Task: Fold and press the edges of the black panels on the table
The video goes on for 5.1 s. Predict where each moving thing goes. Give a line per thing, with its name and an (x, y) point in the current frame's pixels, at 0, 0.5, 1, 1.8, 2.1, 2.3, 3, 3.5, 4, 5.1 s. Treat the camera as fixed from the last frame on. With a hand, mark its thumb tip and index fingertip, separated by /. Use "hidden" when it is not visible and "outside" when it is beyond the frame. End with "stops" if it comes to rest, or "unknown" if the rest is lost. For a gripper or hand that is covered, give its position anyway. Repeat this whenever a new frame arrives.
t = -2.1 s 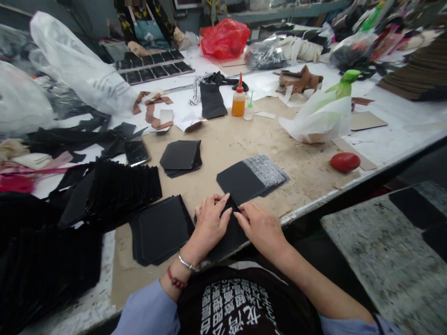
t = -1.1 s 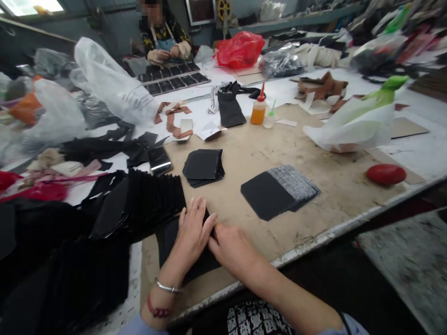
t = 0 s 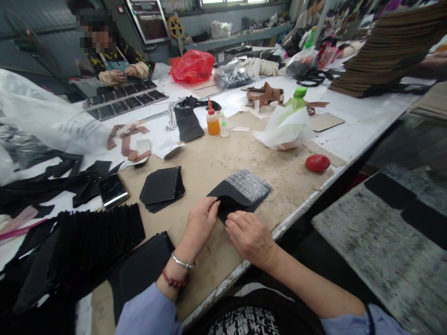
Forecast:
black panel with grey glued edge: (230, 193) (196, 210) (220, 248) (215, 247) stops
left hand: (219, 203)/(222, 204) (170, 227)/(173, 224) (211, 249)/(215, 246) (220, 239)/(223, 224) (218, 236)/(225, 220) (217, 237)/(223, 219) (213, 240)/(223, 219) (214, 238)/(225, 219) (215, 237)/(226, 218) (226, 234)/(225, 217)
right hand: (228, 225)/(226, 222) (229, 206)/(229, 192) (235, 234)/(235, 233) (232, 238)/(228, 225) (228, 240)/(222, 231) (229, 240)/(222, 229) (233, 240)/(227, 230) (235, 239)/(228, 229) (236, 239)/(230, 229) (238, 248)/(236, 241)

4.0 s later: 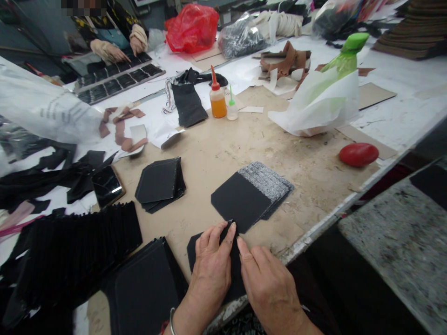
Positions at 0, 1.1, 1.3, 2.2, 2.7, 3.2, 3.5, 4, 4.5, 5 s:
left hand: (222, 247)/(235, 225) (235, 246)/(234, 223) (237, 246)/(234, 224) (252, 269)/(234, 223) (253, 276)/(234, 223) (253, 276)/(234, 224) (256, 277)/(235, 225) (252, 277)/(235, 226) (253, 280)/(235, 225) (260, 288)/(235, 225)
right hand: (248, 255)/(240, 240) (252, 269)/(248, 256) (253, 269)/(247, 259) (259, 295)/(257, 295) (266, 313)/(261, 304) (268, 314)/(262, 305) (272, 308)/(263, 294) (265, 288)/(249, 269) (265, 280)/(246, 268) (271, 273)/(243, 256)

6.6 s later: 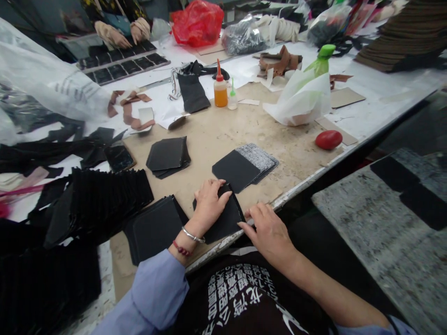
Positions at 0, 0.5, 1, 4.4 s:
black panel with grey glued edge: (223, 215) (224, 218) (235, 233) hidden
left hand: (227, 192)/(226, 183) (224, 191)/(219, 189) (227, 200)/(225, 205) unknown
right hand: (243, 221)/(248, 221) (247, 218)/(248, 220) (258, 208)/(258, 222) unknown

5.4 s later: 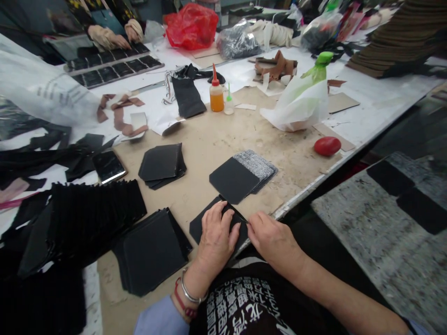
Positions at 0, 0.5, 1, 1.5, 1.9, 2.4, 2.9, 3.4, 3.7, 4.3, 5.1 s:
left hand: (234, 224)/(234, 213) (234, 225)/(234, 213) (234, 224)/(234, 212) (235, 224)/(234, 212) (235, 224)/(234, 213) (235, 224)/(236, 214) (233, 226)/(242, 220) (232, 228)/(244, 222) (233, 227)/(243, 221) (233, 233)/(248, 226) (225, 234)/(243, 235)
right hand: (251, 224)/(251, 229) (248, 220)/(245, 224) (247, 217)/(248, 221) (251, 225)/(252, 230) (253, 220)/(254, 226) (252, 226)/(249, 226) (251, 227)/(252, 234) (259, 232)/(255, 228) (256, 233)/(250, 229) (267, 235)/(257, 229) (264, 225)/(249, 219)

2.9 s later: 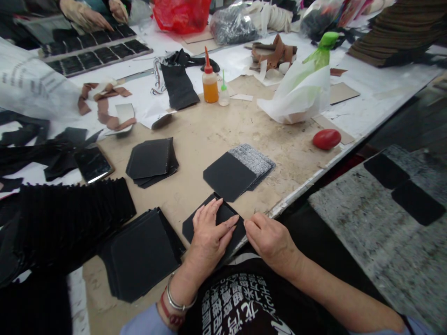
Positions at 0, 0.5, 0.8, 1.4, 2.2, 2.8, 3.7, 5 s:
black panel with grey glued edge: (214, 226) (217, 227) (217, 226) (219, 227) (217, 227) (215, 227) (223, 231) (216, 240)
left hand: (228, 225)/(238, 218) (228, 227)/(240, 220) (228, 226)/(239, 219) (229, 233)/(244, 224) (220, 234)/(239, 234) (220, 235)/(233, 231) (214, 210)/(212, 206) (190, 263)/(206, 258)
right hand: (248, 226)/(248, 232) (256, 231)/(251, 227) (252, 233)/(246, 228) (264, 234)/(253, 227) (260, 223)/(246, 218) (244, 216)/(247, 219) (254, 216)/(243, 211) (271, 244)/(258, 240)

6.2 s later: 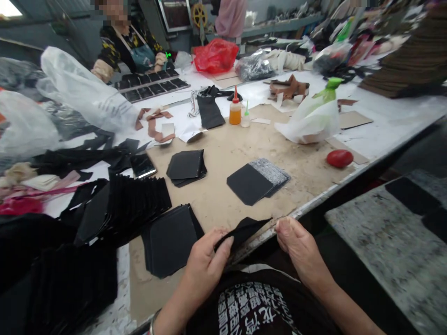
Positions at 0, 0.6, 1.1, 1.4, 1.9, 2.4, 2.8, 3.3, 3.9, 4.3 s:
black panel with grey glued edge: (241, 234) (248, 250) (240, 241) (196, 246) (177, 236) (180, 225) stops
black panel with grey glued edge: (249, 183) (249, 183) (249, 183) (249, 183) (249, 183) (251, 179) (254, 176) (246, 194) (232, 220) (235, 222)
left hand: (232, 241)/(237, 243) (234, 227)/(238, 233) (228, 227)/(227, 239) (190, 223)/(186, 235) (198, 217)/(191, 201) (244, 204)/(253, 193) (245, 182)/(247, 185) unknown
right hand: (280, 221)/(278, 236) (269, 214)/(266, 223) (254, 220)/(257, 232) (218, 236)/(224, 250) (219, 221)/(221, 227) (253, 200)/(250, 204) (258, 199)/(253, 197) (257, 186)/(255, 176) (258, 210)/(256, 206) (257, 220)/(255, 216)

